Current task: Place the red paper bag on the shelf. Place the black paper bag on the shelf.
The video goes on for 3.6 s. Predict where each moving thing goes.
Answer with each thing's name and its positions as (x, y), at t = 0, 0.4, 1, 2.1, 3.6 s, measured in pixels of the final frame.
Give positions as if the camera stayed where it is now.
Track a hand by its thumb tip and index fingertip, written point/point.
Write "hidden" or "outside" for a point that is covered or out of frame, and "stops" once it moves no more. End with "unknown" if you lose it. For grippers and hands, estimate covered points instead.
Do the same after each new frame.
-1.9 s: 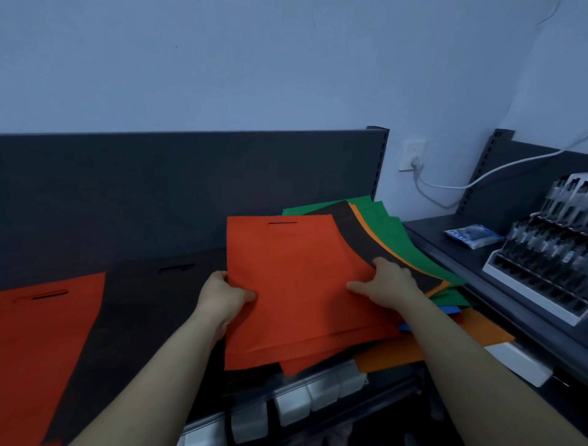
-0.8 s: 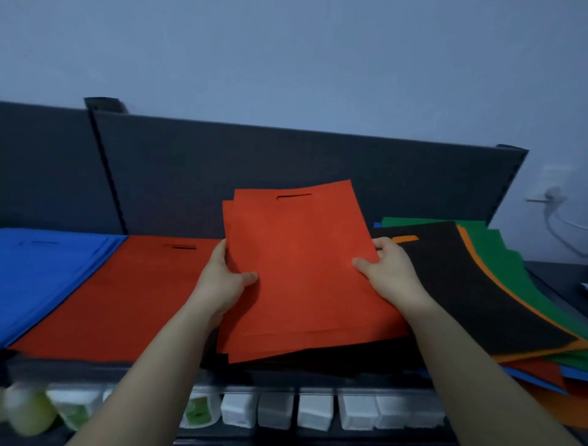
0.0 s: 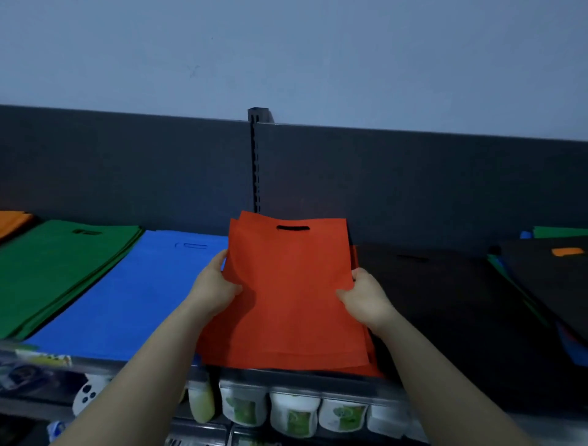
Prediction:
red bags: (289, 294) (310, 302) (274, 299) stops
black bag: (556, 280) (556, 280) (556, 280) (585, 309) outside
left hand: (238, 290)/(230, 250) (254, 294)/(253, 259) (279, 269)/(266, 243) (581, 309)/(556, 313) (554, 321)/(531, 301)
right hand: (339, 287)/(340, 281) (359, 299)/(358, 296) (374, 280)/(381, 258) outside outside

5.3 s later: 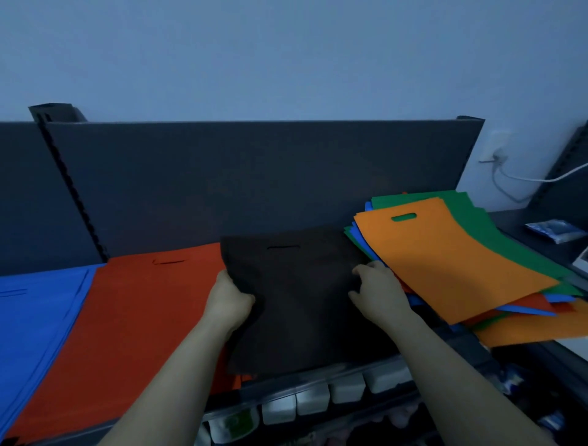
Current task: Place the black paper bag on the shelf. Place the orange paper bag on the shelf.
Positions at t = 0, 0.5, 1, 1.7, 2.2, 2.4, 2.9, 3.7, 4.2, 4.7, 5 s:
black bag: (299, 302) (359, 292) stops
orange bags: (441, 260) (441, 260) (414, 260) (395, 263) (381, 261) (352, 258) (208, 297) outside hidden outside hidden
left hand: (250, 295)/(237, 274) (304, 264)/(272, 241) (415, 269)/(392, 264) (370, 267)/(354, 255) (344, 263)/(326, 237) (312, 269)/(290, 243) (137, 325)/(104, 292) unknown

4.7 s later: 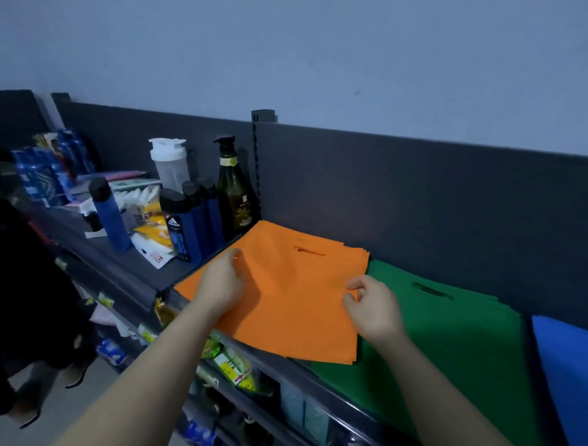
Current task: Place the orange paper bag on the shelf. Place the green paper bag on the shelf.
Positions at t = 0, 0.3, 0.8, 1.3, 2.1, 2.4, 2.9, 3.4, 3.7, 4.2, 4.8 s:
orange bags: (294, 294) (276, 288) (273, 282) stops
left hand: (233, 271)/(237, 245) (230, 263)/(234, 242) (263, 252)/(269, 238) (393, 294)/(402, 270) outside outside unknown
right hand: (348, 292)/(346, 287) (325, 298)/(325, 294) (347, 287)/(359, 278) (470, 353)/(488, 342) unknown

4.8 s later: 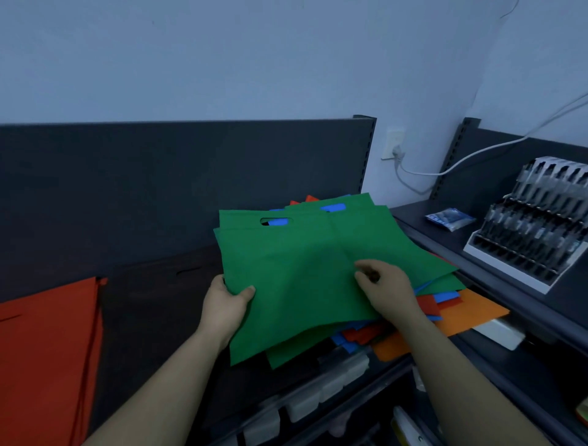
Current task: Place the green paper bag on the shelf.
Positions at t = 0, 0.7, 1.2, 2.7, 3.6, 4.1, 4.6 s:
green bags: (303, 280) (298, 287) (299, 290) outside hidden hidden hidden
left hand: (254, 284)/(243, 274) (251, 286)/(240, 272) (259, 289)/(243, 273) outside unknown
right hand: (356, 273)/(357, 263) (357, 275)/(373, 272) (370, 272)/(367, 261) outside unknown

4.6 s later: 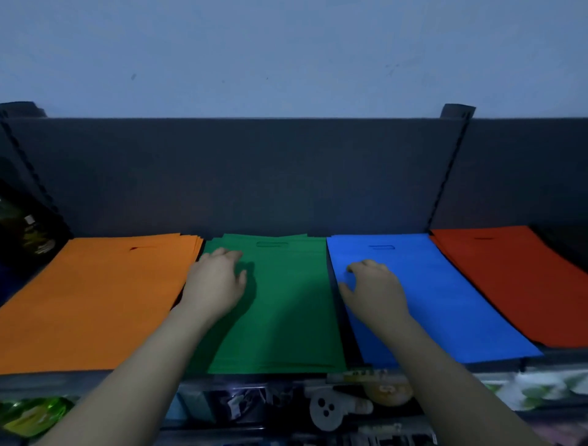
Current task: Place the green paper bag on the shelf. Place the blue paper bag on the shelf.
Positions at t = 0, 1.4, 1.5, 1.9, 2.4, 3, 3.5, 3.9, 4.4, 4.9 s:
blue bags: outside outside outside outside outside outside outside outside (509, 274) (420, 295)
left hand: (243, 268)/(239, 247) outside outside outside outside outside outside outside (498, 266)/(487, 247) (376, 293)/(359, 273)
right hand: (340, 278)/(350, 271) outside outside outside outside outside outside outside (581, 252)/(575, 248) (472, 274)/(464, 261)

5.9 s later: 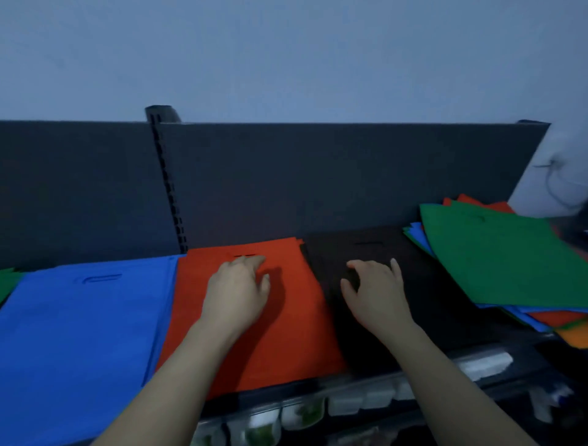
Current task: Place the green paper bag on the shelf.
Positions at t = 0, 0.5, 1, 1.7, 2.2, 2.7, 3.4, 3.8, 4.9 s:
green bags: (501, 257) (501, 257) (471, 269) (467, 273) (466, 269) (467, 255) (367, 259) (210, 302) outside
left hand: (267, 274)/(264, 255) (432, 259)/(423, 253) (436, 268)/(424, 262) (462, 274)/(440, 265) (463, 274)/(439, 262) (443, 259)/(428, 252) (341, 262)/(322, 253) (152, 336)/(113, 330) outside
right hand: (344, 276)/(348, 259) (506, 267)/(511, 261) (519, 280)/(512, 266) (534, 284)/(555, 272) (531, 281)/(538, 272) (545, 256)/(550, 250) (423, 246)/(427, 229) (276, 271)/(283, 244) outside

